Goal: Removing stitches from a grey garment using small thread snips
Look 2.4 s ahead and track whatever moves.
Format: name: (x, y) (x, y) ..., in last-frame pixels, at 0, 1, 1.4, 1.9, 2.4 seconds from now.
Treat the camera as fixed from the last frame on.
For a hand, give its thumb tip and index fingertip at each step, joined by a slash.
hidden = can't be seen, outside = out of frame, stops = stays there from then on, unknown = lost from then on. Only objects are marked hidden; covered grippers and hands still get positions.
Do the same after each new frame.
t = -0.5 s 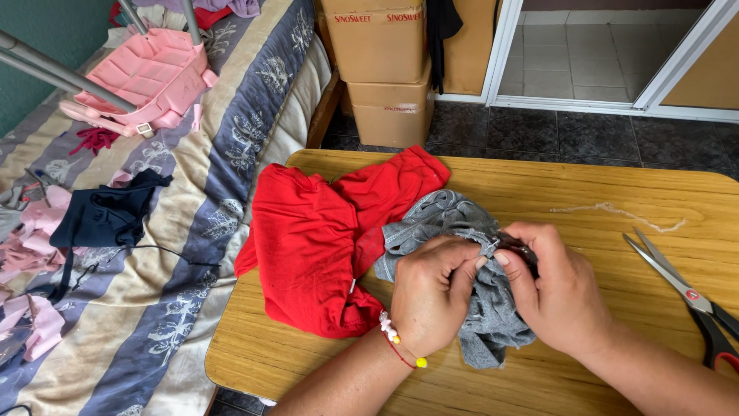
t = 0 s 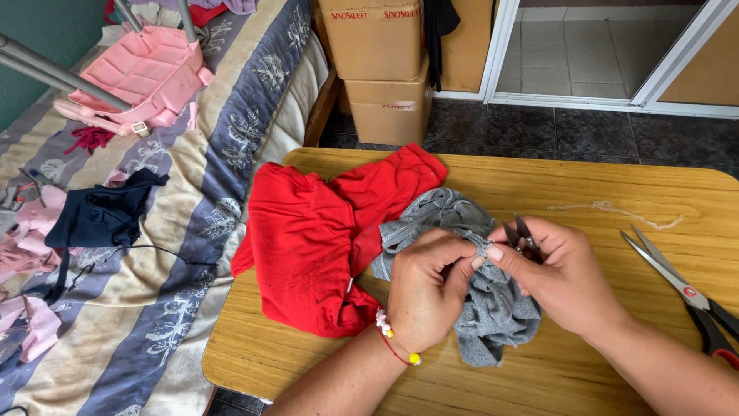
small black thread snips: (523, 243) (534, 249) (523, 240) (509, 252) (508, 254)
left hand: (477, 255)/(482, 258) (480, 254)/(483, 254) (476, 250)/(473, 244) (473, 248)/(470, 243) (481, 254)/(477, 247)
right hand: (490, 252)/(491, 248) (501, 245)/(501, 243) (500, 249)/(505, 223) (494, 256)/(497, 244) (493, 257)/(496, 246)

